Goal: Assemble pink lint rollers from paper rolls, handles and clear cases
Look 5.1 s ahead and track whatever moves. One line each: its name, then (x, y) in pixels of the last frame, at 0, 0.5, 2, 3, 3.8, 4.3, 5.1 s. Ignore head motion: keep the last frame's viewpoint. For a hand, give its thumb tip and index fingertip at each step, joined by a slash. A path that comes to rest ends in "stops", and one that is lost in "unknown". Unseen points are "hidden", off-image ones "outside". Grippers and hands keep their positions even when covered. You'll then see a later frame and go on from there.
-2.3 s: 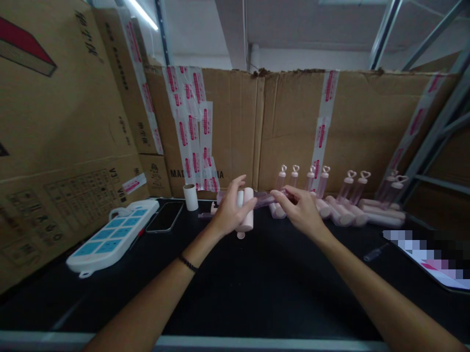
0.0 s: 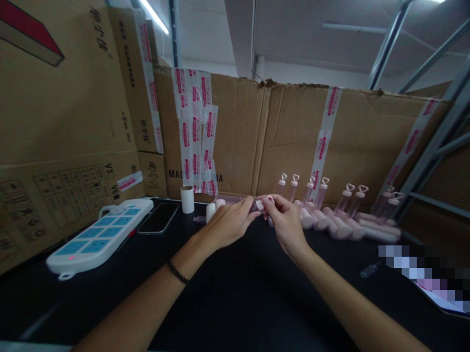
pink lint roller with white roll and clear handle: (219, 214) (217, 223) (218, 209) (209, 195) (236, 202) (238, 203) (255, 210)
pink heart-shaped handle cap: (264, 203) (264, 207) (207, 160) (169, 167) (195, 179) (195, 175) (204, 183)
clear pink roller case: hidden hidden (248, 204) (248, 183) (252, 214) (253, 217) (270, 220)
left hand: (258, 213)/(253, 212) (260, 217)/(255, 213) (215, 172)/(216, 174) (185, 168)/(185, 172) (212, 179)/(210, 183) (214, 175)/(214, 181) (228, 181)/(230, 188)
right hand: (264, 199)/(258, 202) (265, 202)/(258, 206) (256, 204)/(257, 197) (254, 188)/(266, 168) (256, 206)/(264, 191) (257, 206)/(264, 192) (278, 199)/(269, 196)

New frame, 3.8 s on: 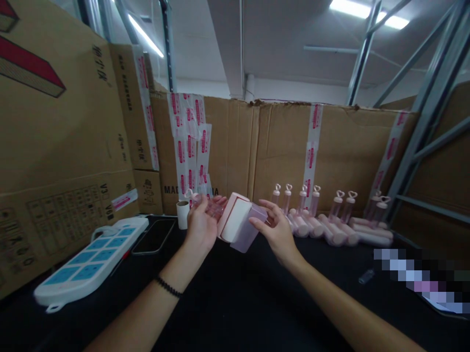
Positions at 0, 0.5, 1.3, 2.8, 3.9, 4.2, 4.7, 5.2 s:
pink lint roller with white roll and clear handle: (233, 217) (234, 218) (250, 225) (254, 224) (265, 221) (263, 219) stops
pink heart-shaped handle cap: (192, 196) (192, 192) (201, 200) (269, 185) (262, 188) stops
clear pink roller case: (249, 229) (249, 232) (266, 233) (254, 229) (263, 226) stops
left hand: (208, 195)/(207, 199) (211, 192)/(211, 197) (224, 197)/(227, 203) (240, 210)/(240, 204) (258, 233)/(262, 219) (240, 220)/(246, 210) (192, 208)/(180, 203) (192, 197)/(192, 201)
right hand: (252, 219)/(260, 204) (253, 220)/(259, 205) (273, 212)/(265, 209) (251, 237)/(260, 237) (275, 239)/(274, 238) (268, 242)/(268, 237) (266, 239)/(266, 237) (240, 223)/(231, 221)

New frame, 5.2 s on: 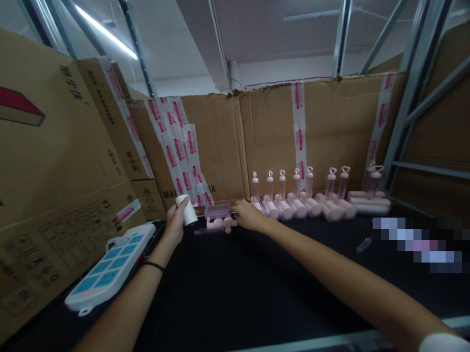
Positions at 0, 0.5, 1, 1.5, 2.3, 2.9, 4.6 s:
white paper roll: (187, 209) (206, 215) (208, 218) (216, 224) (216, 222) (216, 221) (192, 219)
pink roller end plug: (228, 220) (229, 220) (231, 214) (233, 205) (218, 202) (218, 203) hidden
pink roller end plug: (218, 222) (218, 222) (218, 222) hidden hidden hidden (235, 227)
left hand: (189, 199)/(190, 203) (211, 204)/(212, 208) (217, 207)/(215, 210) (224, 212)/(225, 217) (224, 210)/(226, 209) (224, 209)/(222, 196) (183, 210)/(187, 209)
right hand: (238, 215)/(230, 215) (235, 218)/(229, 220) (233, 219)/(233, 219) (234, 209)/(234, 205) (226, 206)/(215, 198) (226, 210)/(217, 199) (236, 231)/(235, 226)

